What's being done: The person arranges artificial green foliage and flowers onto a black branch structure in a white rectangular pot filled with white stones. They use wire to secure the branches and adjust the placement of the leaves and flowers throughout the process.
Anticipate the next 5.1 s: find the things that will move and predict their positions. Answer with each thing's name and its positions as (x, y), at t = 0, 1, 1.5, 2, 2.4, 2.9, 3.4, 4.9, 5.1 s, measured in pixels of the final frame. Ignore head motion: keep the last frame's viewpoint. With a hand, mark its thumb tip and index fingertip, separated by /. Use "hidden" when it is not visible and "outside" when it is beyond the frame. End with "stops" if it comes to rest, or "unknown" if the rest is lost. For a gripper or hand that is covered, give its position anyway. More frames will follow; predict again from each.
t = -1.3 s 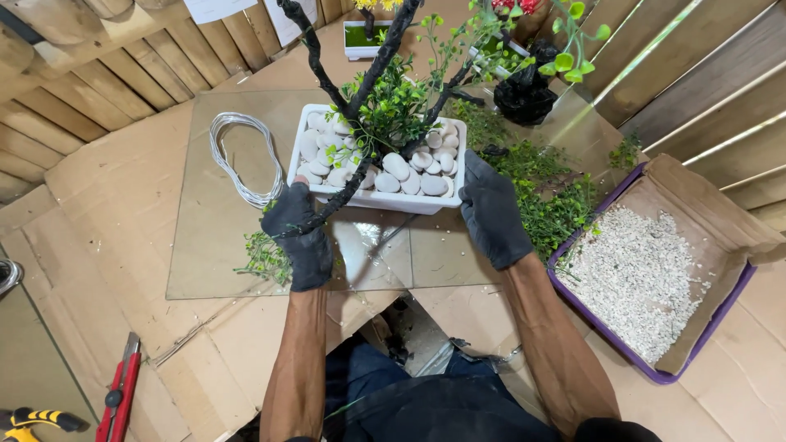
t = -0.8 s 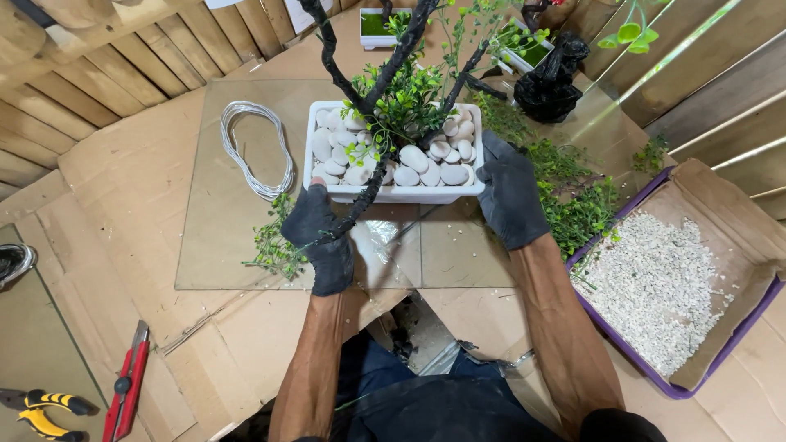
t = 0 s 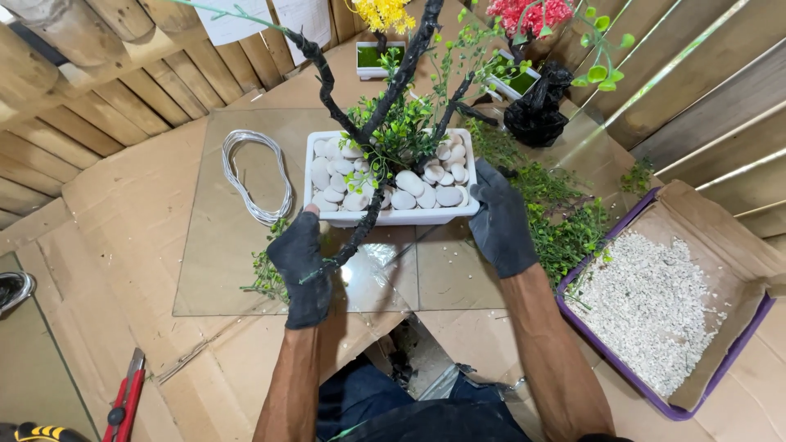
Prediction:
left hand: (318, 204)/(306, 203) (329, 212)/(323, 207) (332, 215)/(323, 205) (320, 201)/(315, 203) (322, 201)/(313, 202) (321, 207)/(313, 204) (314, 203)/(310, 199) (320, 163)/(308, 155) (324, 167)/(313, 155)
right hand: (471, 191)/(476, 160) (453, 188)/(457, 174) (470, 190)/(471, 177) (467, 186)/(471, 174) (464, 191)/(467, 175) (457, 189)/(462, 175) (466, 189)/(466, 176) stops

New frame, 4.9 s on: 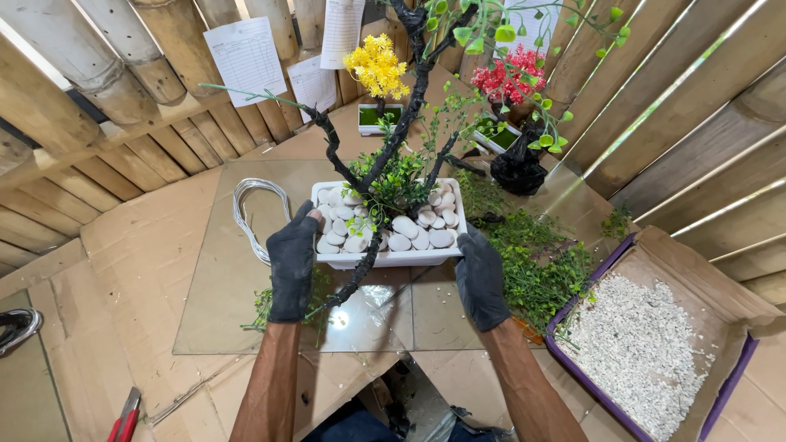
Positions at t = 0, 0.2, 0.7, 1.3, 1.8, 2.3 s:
left hand: (323, 211)/(312, 203) (326, 214)/(317, 203) (329, 203)/(319, 193) (333, 206)/(321, 195) (329, 205)/(318, 196) (297, 204)/(284, 192)
right hand: (459, 233)/(460, 222) (460, 233)/(462, 223) (454, 257)/(455, 235) (496, 241)/(503, 217) (509, 244)/(512, 239) (556, 231)/(549, 234)

